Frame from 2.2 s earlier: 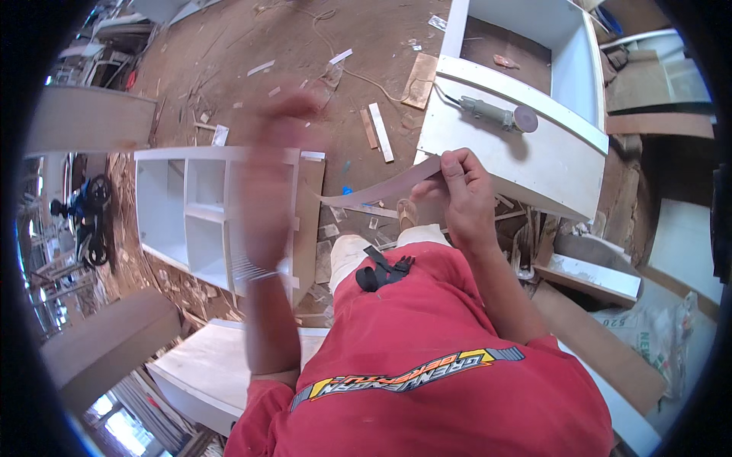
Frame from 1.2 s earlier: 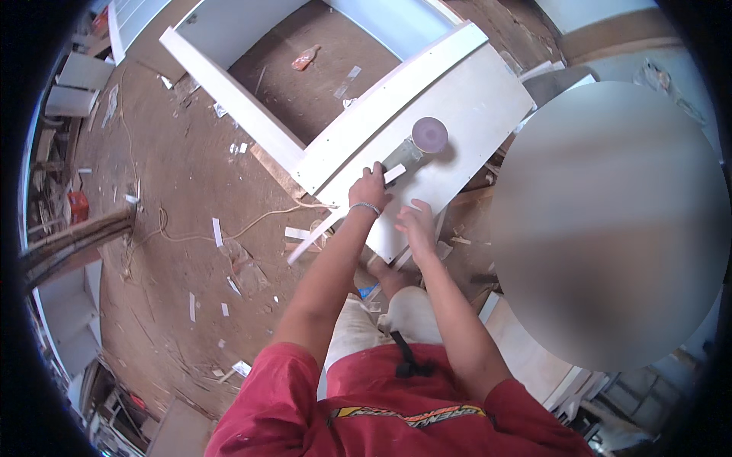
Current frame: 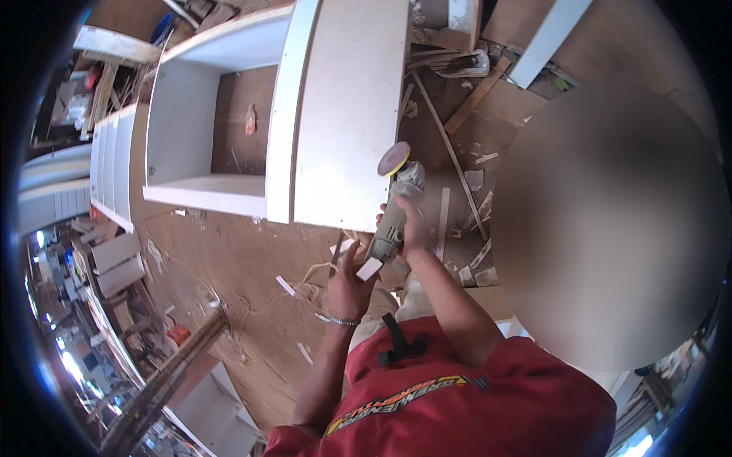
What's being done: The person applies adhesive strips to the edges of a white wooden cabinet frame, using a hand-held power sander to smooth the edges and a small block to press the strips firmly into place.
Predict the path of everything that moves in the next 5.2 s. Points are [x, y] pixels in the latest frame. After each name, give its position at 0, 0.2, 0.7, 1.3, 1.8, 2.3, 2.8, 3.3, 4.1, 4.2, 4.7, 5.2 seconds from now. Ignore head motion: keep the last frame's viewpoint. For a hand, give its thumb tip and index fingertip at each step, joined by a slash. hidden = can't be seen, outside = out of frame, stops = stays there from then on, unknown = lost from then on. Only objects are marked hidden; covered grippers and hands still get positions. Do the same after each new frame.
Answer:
grey angle grinder with sanding disc: [396, 209] [395, 214] [438, 228] [427, 222] [412, 226] [409, 226] [407, 227] [407, 227] [422, 223] [422, 214] [360, 180] [328, 156]
long pale pink edge banding strip: [323, 311] [303, 294] [229, 193] [331, 179] [323, 178] [322, 179] [322, 180] [321, 179] [321, 194] [320, 220] [289, 223] [256, 210]
left hand: [379, 273]/[356, 242] [375, 288]/[354, 253] [317, 177]/[310, 131] [374, 189]/[375, 182] [375, 189]/[379, 178] [375, 189]/[384, 177] [375, 189]/[384, 177] [376, 189]/[384, 177] [374, 225]/[369, 192] [375, 265]/[380, 223] [361, 247]/[351, 210] [342, 199]/[322, 177]
right hand: [400, 198]/[392, 199] [395, 200]/[393, 200] [452, 213]/[431, 218] [434, 211]/[422, 219] [419, 215]/[410, 222] [418, 215]/[408, 223] [419, 217]/[406, 228] [418, 217]/[406, 229] [437, 214]/[422, 220] [438, 207]/[421, 211] [385, 165]/[359, 181] [324, 162]/[343, 167]

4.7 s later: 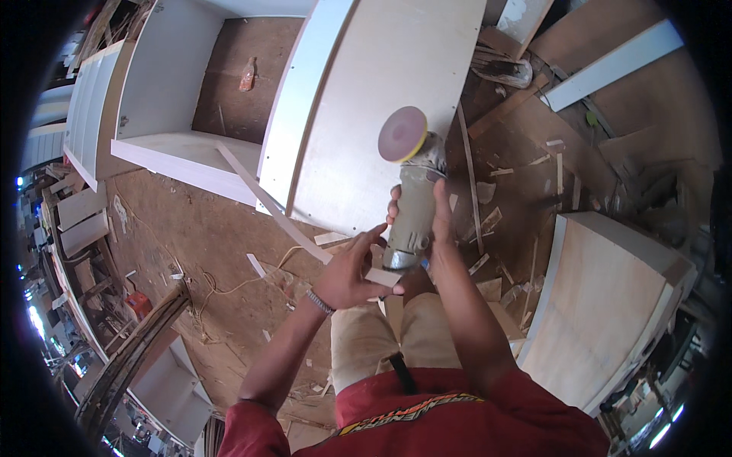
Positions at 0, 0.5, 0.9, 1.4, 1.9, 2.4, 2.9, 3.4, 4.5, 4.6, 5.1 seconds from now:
grey angle grinder with sanding disc: [415, 197] [363, 145] [386, 150] [370, 167] stops
long pale pink edge banding strip: [295, 232] [244, 196] [305, 200] [321, 341] [348, 452] outside outside outside outside outside outside
left hand: [395, 282]/[384, 227] [363, 202]/[342, 167] [374, 199]/[358, 165] [347, 348]/[357, 341] [372, 443]/[375, 440] outside outside outside outside outside outside
right hand: [444, 179]/[401, 190] [354, 150]/[370, 158] [410, 179]/[403, 192] [355, 371]/[360, 352] outside/[387, 453] outside outside outside outside outside outside

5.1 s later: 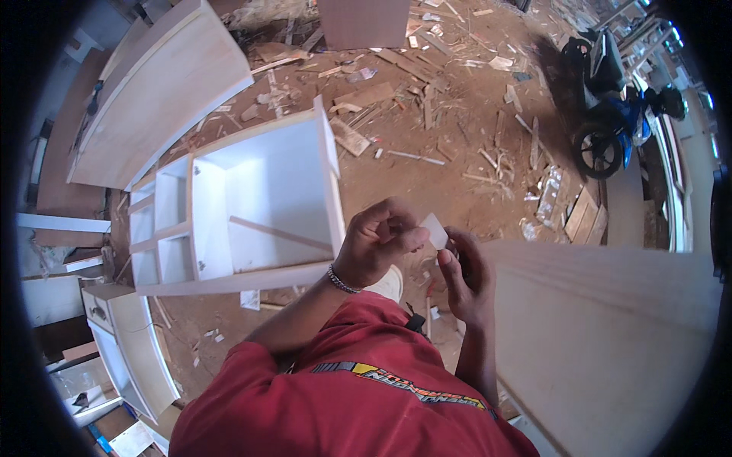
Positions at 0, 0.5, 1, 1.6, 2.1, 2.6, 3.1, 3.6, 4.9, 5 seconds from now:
long pale pink edge banding strip: [436, 233] [468, 47] outside outside [203, 51] [173, 97] [173, 134] [191, 174] [192, 185] [192, 185]
left hand: [421, 241]/[415, 232] [447, 22]/[446, 29] outside outside [180, 71]/[184, 68] [156, 129]/[157, 132] [169, 171]/[174, 174] [193, 209]/[197, 213] [193, 219]/[197, 221] [193, 219]/[197, 221]
right hand: [443, 254]/[442, 236] [477, 50]/[473, 52] outside outside [225, 27]/[229, 29] [188, 66]/[193, 67] [176, 101]/[178, 99] [188, 139]/[192, 136] [191, 149]/[194, 143] [191, 149]/[194, 143]

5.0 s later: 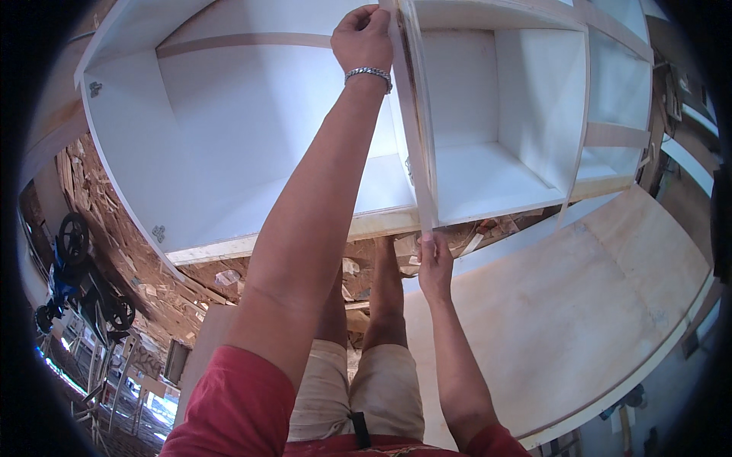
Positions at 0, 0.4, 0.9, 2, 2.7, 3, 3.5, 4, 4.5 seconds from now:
long pale pink edge banding strip: [414, 126] [415, 125] [418, 125] [417, 130] [417, 159] [416, 165] [420, 166] [411, 137] [421, 117]
left hand: [387, 13]/[379, 12] [391, 11]/[383, 10] [389, 12]/[383, 11] [397, 14]/[379, 17] [406, 88]/[394, 85] [409, 105]/[396, 99] [424, 194]/[408, 183] [426, 208]/[404, 187] [417, 152]/[393, 123]
right hand: [427, 235]/[422, 244] [424, 238]/[418, 246] [427, 239]/[421, 243] [424, 230]/[417, 239] [427, 229]/[419, 237] [426, 227]/[418, 234] [428, 224]/[418, 230] [416, 218]/[413, 216] [422, 218]/[422, 223]

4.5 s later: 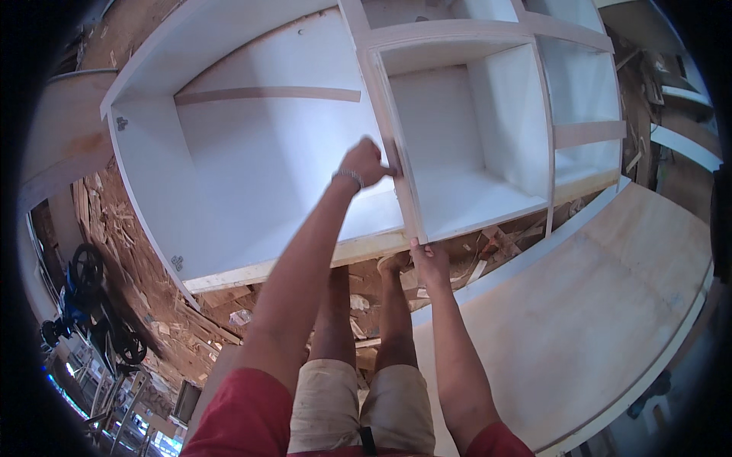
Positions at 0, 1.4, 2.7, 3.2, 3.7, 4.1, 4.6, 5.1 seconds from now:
long pale pink edge banding strip: [391, 146] [418, 183] stops
pale edge banding strip with dark backing: hidden hidden hidden [497, 332] [500, 355] [575, 374] [669, 357] hidden
left hand: [397, 180]/[375, 158] [404, 252]/[406, 252] [401, 247]/[404, 246] [446, 340]/[440, 340] [519, 308]/[518, 298] [587, 308]/[583, 299] unknown
right hand: [412, 241]/[414, 248] [432, 261]/[436, 257] [415, 261]/[408, 269] [446, 401]/[439, 397] [483, 412]/[483, 404] [559, 413]/[555, 409] [614, 403]/[610, 402] [666, 355]/[665, 351]

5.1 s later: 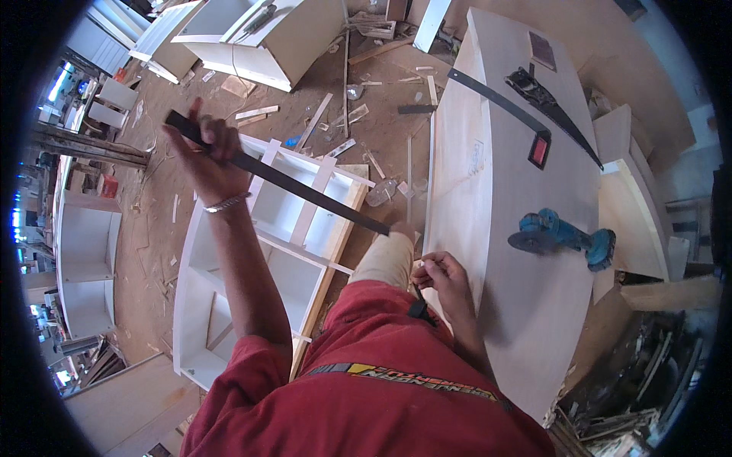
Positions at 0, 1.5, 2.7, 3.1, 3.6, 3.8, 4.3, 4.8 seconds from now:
grey angle grinder with sanding disc: [260, 18] [260, 18] [260, 13] [255, 13] [246, 4] [252, 6] [266, 24] [266, 36]
pale edge banding strip with dark backing: [292, 185] [294, 51] [228, 43] [206, 46] [221, 21] [228, 15] [224, 18] [250, 25]
left hand: [165, 129]/[202, 97] [332, 6]/[329, 13] [257, 28]/[251, 25] [249, 22]/[248, 29] [227, 18]/[232, 20] [229, 13]/[233, 17] [252, 19]/[253, 16] [266, 33]/[268, 31]
right hand: [428, 262]/[423, 262] [375, 34]/[376, 36] [274, 20]/[274, 23] [263, 13]/[266, 23] [255, 0]/[257, 6] outside/[265, 5] [276, 22]/[277, 28] [271, 37]/[273, 44]

